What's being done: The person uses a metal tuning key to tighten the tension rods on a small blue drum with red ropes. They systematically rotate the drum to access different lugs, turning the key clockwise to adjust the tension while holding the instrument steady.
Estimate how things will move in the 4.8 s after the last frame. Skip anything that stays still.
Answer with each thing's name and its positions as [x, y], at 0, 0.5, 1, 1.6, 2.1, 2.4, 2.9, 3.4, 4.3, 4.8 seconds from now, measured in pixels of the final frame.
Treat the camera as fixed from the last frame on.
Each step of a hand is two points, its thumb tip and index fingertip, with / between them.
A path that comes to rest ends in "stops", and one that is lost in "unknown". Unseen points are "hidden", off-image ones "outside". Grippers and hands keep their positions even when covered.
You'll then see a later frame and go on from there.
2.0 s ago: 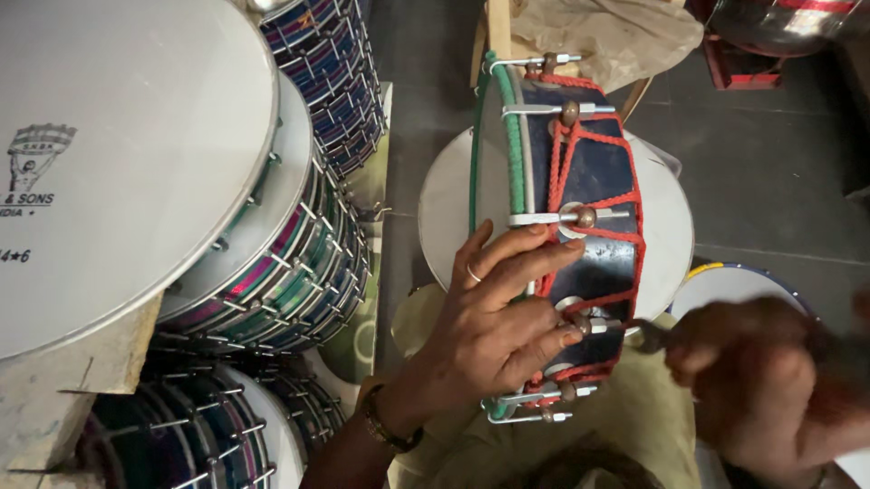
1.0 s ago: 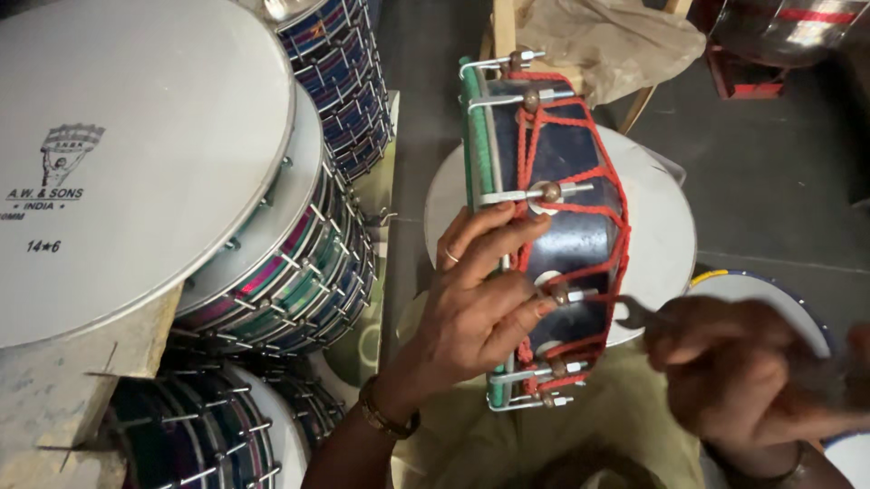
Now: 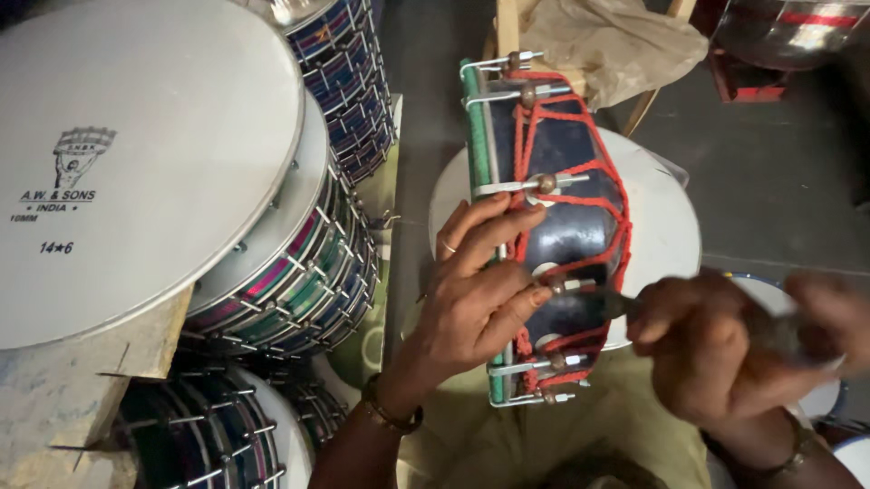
small blue drum with red ropes: [546, 228] [543, 209] [548, 215] [548, 208] [552, 213] [556, 219] [576, 229] [608, 274] [577, 258] [569, 253]
metal tuning wrench: [707, 323] [652, 274] [691, 321] [639, 334] [655, 257] [633, 269] [680, 279] [832, 174] [712, 286] [718, 266]
left hand: [545, 294]/[523, 292] [551, 283]/[529, 281] [551, 293]/[528, 290] [560, 300]/[536, 289] [545, 276]/[537, 251] [553, 362]/[520, 309] [533, 360]/[530, 334] [594, 276]/[593, 255] [558, 290]/[581, 239] [553, 282]/[515, 188]
right hand: [687, 294]/[727, 239] [640, 260]/[677, 220] [742, 320]/[667, 303] [641, 307]/[641, 245] [636, 250]/[675, 196] [616, 264]/[651, 209] [665, 269]/[713, 219] [867, 138]/outside [707, 268]/[760, 230] [793, 253]/[747, 238]

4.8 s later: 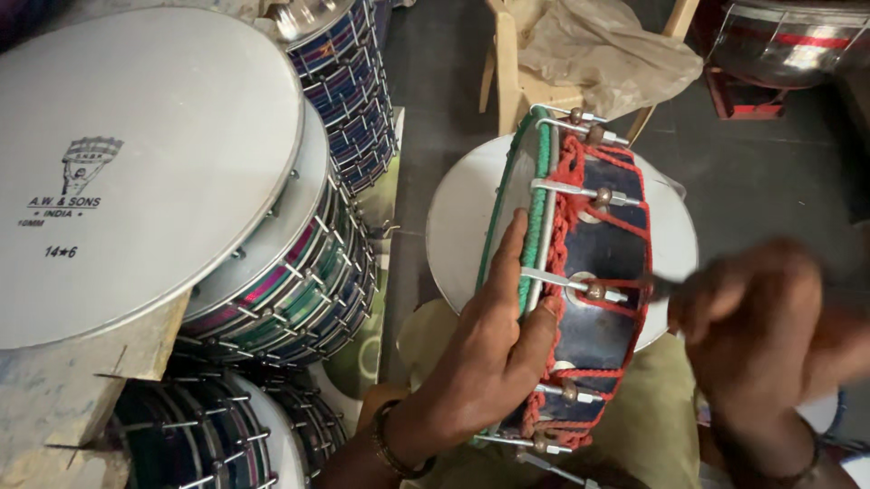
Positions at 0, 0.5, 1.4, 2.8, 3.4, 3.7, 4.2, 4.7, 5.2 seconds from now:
small blue drum with red ropes: [568, 278] [568, 271] [546, 270] [556, 275] [548, 265] [545, 266] [543, 267] [552, 261] [546, 265]
metal tuning wrench: [714, 296] [713, 279] [699, 272] [718, 317] [664, 231] [690, 265] [644, 219] [673, 299] [680, 328]
left hand: [553, 307]/[517, 213] [557, 303]/[520, 206] [513, 272]/[521, 249] [515, 322]/[510, 234] [518, 332]/[505, 238] [508, 324]/[499, 233] stops
right hand: [786, 287]/[741, 269] [716, 287]/[697, 254] [728, 256]/[746, 245] [765, 322]/[836, 283] [668, 204]/[693, 159] [697, 198]/[729, 142] [646, 193]/[652, 145] [703, 292]/[698, 253] [758, 305]/[723, 292]

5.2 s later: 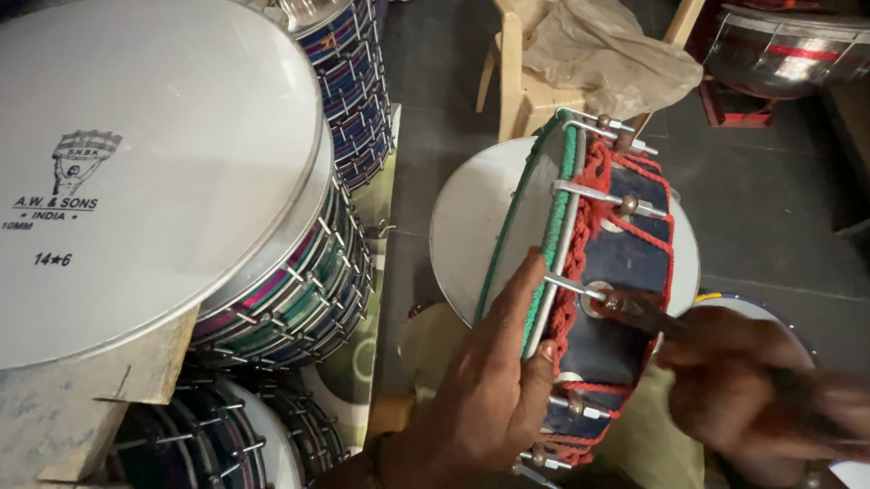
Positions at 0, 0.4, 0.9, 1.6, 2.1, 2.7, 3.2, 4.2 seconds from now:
metal tuning wrench: [714, 350] [690, 236] [675, 238] [648, 369] [692, 344] [687, 380] [741, 301] [734, 275]
left hand: [541, 351]/[531, 252] [542, 347]/[530, 250] [543, 355]/[535, 258] [538, 347]/[531, 249] [542, 351]/[536, 257] [546, 359]/[534, 263] [547, 357]/[539, 269] [542, 359]/[534, 271]
right hand: [798, 330]/[758, 314] [703, 221]/[705, 183] [677, 210]/[684, 165] [721, 325]/[756, 291] [738, 284]/[772, 257] [722, 302]/[759, 267] [790, 282]/[764, 306] [716, 261]/[749, 225]

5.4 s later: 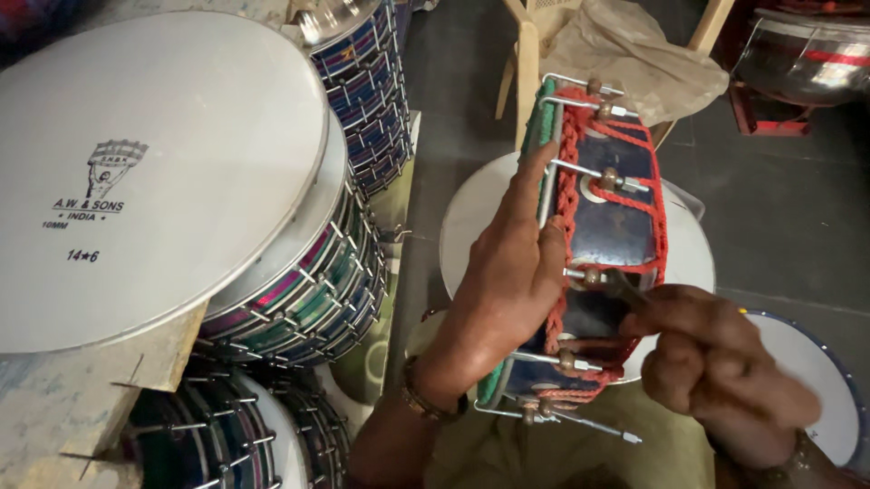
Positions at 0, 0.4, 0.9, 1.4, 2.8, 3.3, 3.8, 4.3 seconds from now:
small blue drum with red ropes: [582, 249] [581, 244] [584, 256] [586, 241] [605, 236] [596, 230] stops
metal tuning wrench: [673, 326] [657, 281] [654, 211] [675, 308] [706, 202] [709, 282] [735, 238] [700, 333]
left hand: [551, 226]/[545, 138] [545, 212]/[532, 129] [555, 223]/[545, 144] [555, 214]/[540, 130] [583, 215]/[568, 129] [586, 212]/[573, 133] [580, 202]/[567, 123] [591, 198]/[579, 121]
right hand: [668, 367]/[692, 362] [659, 268]/[708, 265] [646, 197]/[656, 150] [695, 298]/[663, 271] [693, 184]/[717, 142] [708, 258]/[758, 235] [717, 209]/[765, 174] [684, 339]/[695, 313]

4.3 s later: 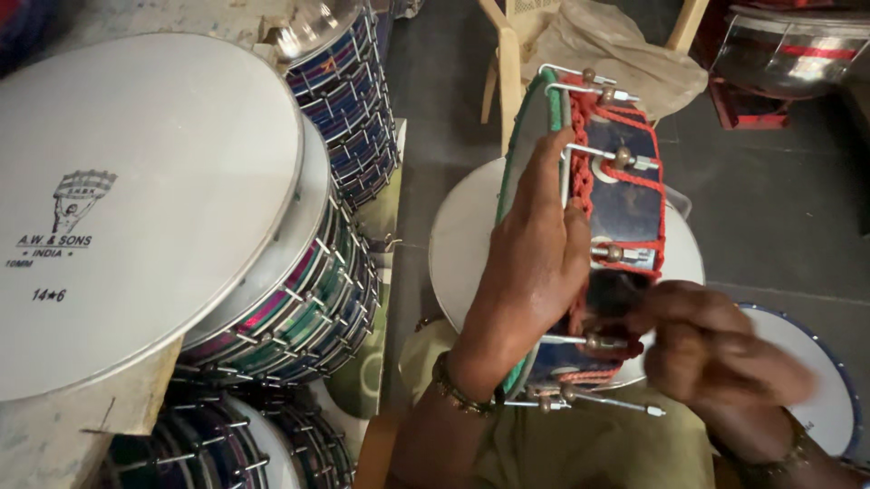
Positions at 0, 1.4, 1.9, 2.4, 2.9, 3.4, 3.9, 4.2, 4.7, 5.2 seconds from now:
small blue drum with red ropes: [582, 238] [589, 233] [583, 232] [578, 224] [584, 219] [580, 224] [573, 212] [576, 215] [580, 224] [584, 219]
metal tuning wrench: [693, 340] [685, 315] [687, 190] [678, 284] [664, 156] [673, 286] [677, 240] [680, 152] [693, 263] [664, 149]
left hand: [577, 207]/[560, 129] [582, 219]/[575, 138] [573, 203]/[559, 126] [567, 197]/[546, 125] [568, 186]/[554, 111] [566, 182]/[543, 105] [564, 185]/[542, 114] [568, 186]/[550, 109] [571, 183]/[550, 108] [575, 181]/[559, 108]
right hand: [678, 346]/[688, 319] [717, 332]/[721, 279] [671, 166]/[703, 118] [685, 268]/[734, 250] [658, 132]/[682, 89] [698, 265]/[677, 255] [698, 231]/[725, 199] [666, 130]/[689, 86] [686, 238]/[727, 225] [657, 122]/[669, 71]

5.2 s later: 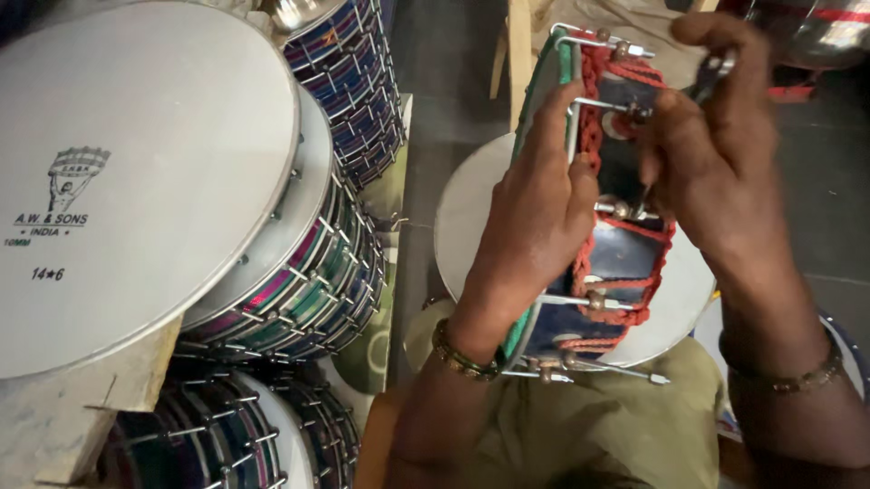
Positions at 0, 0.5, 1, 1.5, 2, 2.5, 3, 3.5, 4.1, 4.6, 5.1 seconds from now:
small blue drum with red ropes: [593, 201] [599, 226] [598, 269] [599, 270] [590, 266] [573, 260] [603, 259] [607, 256] [574, 249] [554, 253] [570, 249]
metal tuning wrench: [682, 125] [661, 105] [694, 102] [823, 187] [730, 371] [692, 348] [689, 364] [680, 347] [665, 357] [660, 379] [644, 355]
left hand: [584, 160]/[568, 80] [586, 288]/[573, 262] [584, 278]/[565, 265] [596, 282]/[569, 249] [565, 257]/[566, 246] [558, 230]/[555, 225] [628, 245]/[613, 234] [578, 299]/[536, 211] [538, 325]/[511, 240] [549, 352]/[509, 258] [540, 327]/[499, 244]
right hand: [676, 95]/[691, 36] [652, 68]/[661, 11] [713, 60]/[742, 23] [838, 142]/[856, 116] [685, 339]/[673, 307] [662, 320]/[663, 298] [630, 333]/[639, 316] [620, 316]/[633, 299] [635, 325]/[628, 299] [624, 341]/[622, 320] [613, 321]/[611, 302]

